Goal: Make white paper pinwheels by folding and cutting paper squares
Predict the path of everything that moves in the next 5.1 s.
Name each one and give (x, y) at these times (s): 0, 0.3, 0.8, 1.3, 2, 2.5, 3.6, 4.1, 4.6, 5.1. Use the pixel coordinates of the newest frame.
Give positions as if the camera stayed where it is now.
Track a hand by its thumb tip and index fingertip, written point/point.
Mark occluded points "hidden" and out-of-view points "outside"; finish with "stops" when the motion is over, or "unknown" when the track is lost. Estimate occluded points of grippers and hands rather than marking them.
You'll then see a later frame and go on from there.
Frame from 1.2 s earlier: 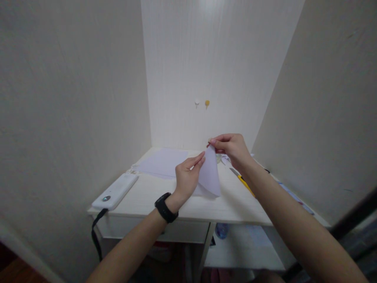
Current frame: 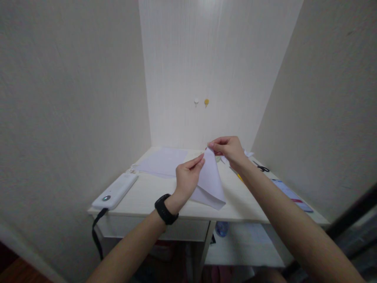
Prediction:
white paper sheet: (210, 182) (210, 185) (210, 187) (209, 188) (207, 185) (199, 188) (201, 186) (202, 184) (200, 186) (202, 182)
left hand: (204, 161)/(204, 155) (205, 162)/(205, 156) (205, 161)/(204, 156) (204, 162)/(203, 158) (203, 157)/(196, 162) (195, 163)/(191, 165) (199, 163)/(193, 168) (200, 160)/(194, 168) (199, 161)/(199, 166) (199, 161)/(196, 168)
right hand: (207, 145)/(210, 146) (209, 144)/(210, 147) (205, 154)/(208, 160) (206, 159)/(211, 167) (202, 166)/(208, 170) (196, 171)/(203, 176) (200, 170)/(204, 175) (200, 168)/(205, 175) (199, 171)/(202, 177) (201, 168)/(203, 173)

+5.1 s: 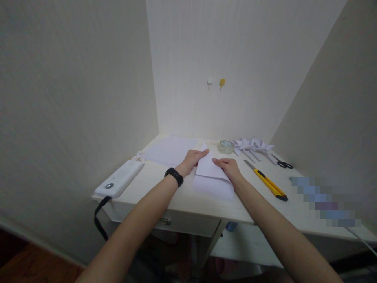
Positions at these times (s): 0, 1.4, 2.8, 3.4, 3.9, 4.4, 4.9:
white paper sheet: (211, 175) (206, 167) (213, 169) (217, 178) (209, 175) (211, 170) (235, 181)
left hand: (209, 151)/(205, 159) (205, 148)/(201, 156) (210, 150)/(208, 158) (215, 158)/(212, 159) (209, 154)/(206, 154) (207, 150)/(205, 151) (210, 159)/(210, 159)
right hand: (212, 160)/(214, 165) (214, 163)/(221, 169) (217, 159)/(218, 159) (218, 166)/(219, 165) (223, 172)/(224, 173) (235, 165)/(234, 166) (228, 169)/(228, 170)

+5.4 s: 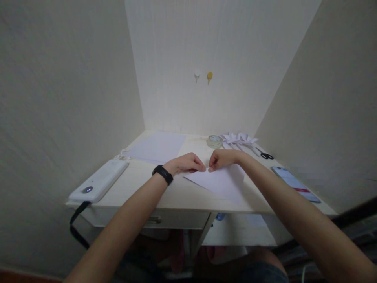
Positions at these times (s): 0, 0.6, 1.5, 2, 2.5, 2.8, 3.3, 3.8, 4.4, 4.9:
white paper sheet: (221, 182) (242, 179) (229, 179) (227, 175) (239, 174) (228, 172) (203, 156) (206, 148) (207, 161) (207, 161)
left hand: (205, 172)/(204, 173) (202, 170)/(202, 172) (205, 169)/(204, 170) (201, 167)/(201, 168) (196, 163)/(195, 165) (206, 155)/(207, 158) (198, 151)/(195, 156) (200, 144)/(200, 148) (195, 157)/(193, 158) (196, 160)/(193, 160)
right hand: (212, 172)/(211, 173) (232, 168)/(233, 169) (227, 165)/(224, 166) (235, 160)/(234, 161) (242, 158)/(244, 161) (229, 154)/(231, 156) (226, 145)/(225, 146) (207, 151)/(207, 150) (210, 160)/(209, 157) (212, 160)/(210, 155)

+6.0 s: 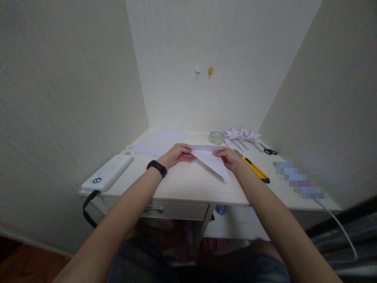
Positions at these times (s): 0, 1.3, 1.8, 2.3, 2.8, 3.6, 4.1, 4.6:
white paper sheet: (210, 160) (204, 156) (206, 156) (206, 152) (205, 146) (205, 149) (205, 157) (205, 156)
left hand: (191, 153)/(195, 150) (203, 143)/(198, 151) (205, 150)/(200, 153) (208, 144)/(205, 142) (208, 143)/(206, 143) (208, 144)/(207, 146) (212, 148)/(207, 151) (211, 147)/(205, 151)
right hand: (213, 156)/(210, 151) (206, 152)/(205, 150) (207, 153)/(208, 149) (208, 149)/(208, 146) (215, 141)/(213, 134) (215, 139)/(214, 139) (218, 137)/(218, 141) (212, 141)/(213, 146)

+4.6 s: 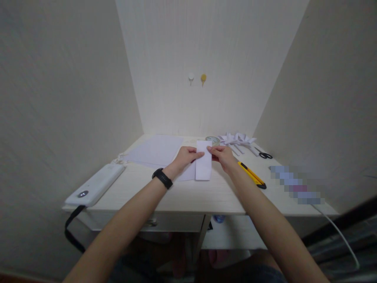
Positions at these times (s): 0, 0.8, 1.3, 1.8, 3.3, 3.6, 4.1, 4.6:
white paper sheet: (200, 164) (200, 166) (197, 163) (196, 163) (188, 161) (189, 159) (195, 167) (209, 182)
left hand: (206, 154)/(200, 158) (206, 158)/(200, 159) (203, 155)/(196, 156) (201, 152)/(196, 153) (194, 146)/(191, 147) (191, 144)/(187, 145) (201, 150)/(197, 151) (200, 161)/(198, 164)
right hand: (207, 147)/(208, 152) (208, 146)/(209, 150) (202, 151)/(205, 157) (202, 151)/(205, 159) (199, 163)/(201, 169) (202, 159)/(203, 163) (204, 154)/(204, 156) (206, 167)/(205, 167)

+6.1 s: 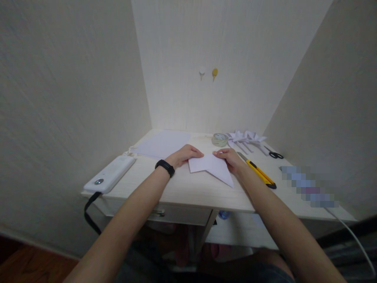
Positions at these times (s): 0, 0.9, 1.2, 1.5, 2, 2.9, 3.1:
white paper sheet: (212, 166) (223, 163) (215, 168) (213, 173) (208, 167) (224, 163) (224, 162)
left hand: (204, 157)/(202, 159) (197, 148)/(197, 151) (206, 160)/(202, 163) (206, 162)/(203, 164) (200, 156)/(197, 158) (204, 159)/(203, 162) (198, 154)/(199, 158)
right hand: (212, 155)/(215, 156) (221, 150)/(223, 151) (215, 158)/(215, 157) (214, 164)/(213, 163) (224, 158)/(222, 159) (222, 153)/(224, 152) (226, 149)/(225, 149)

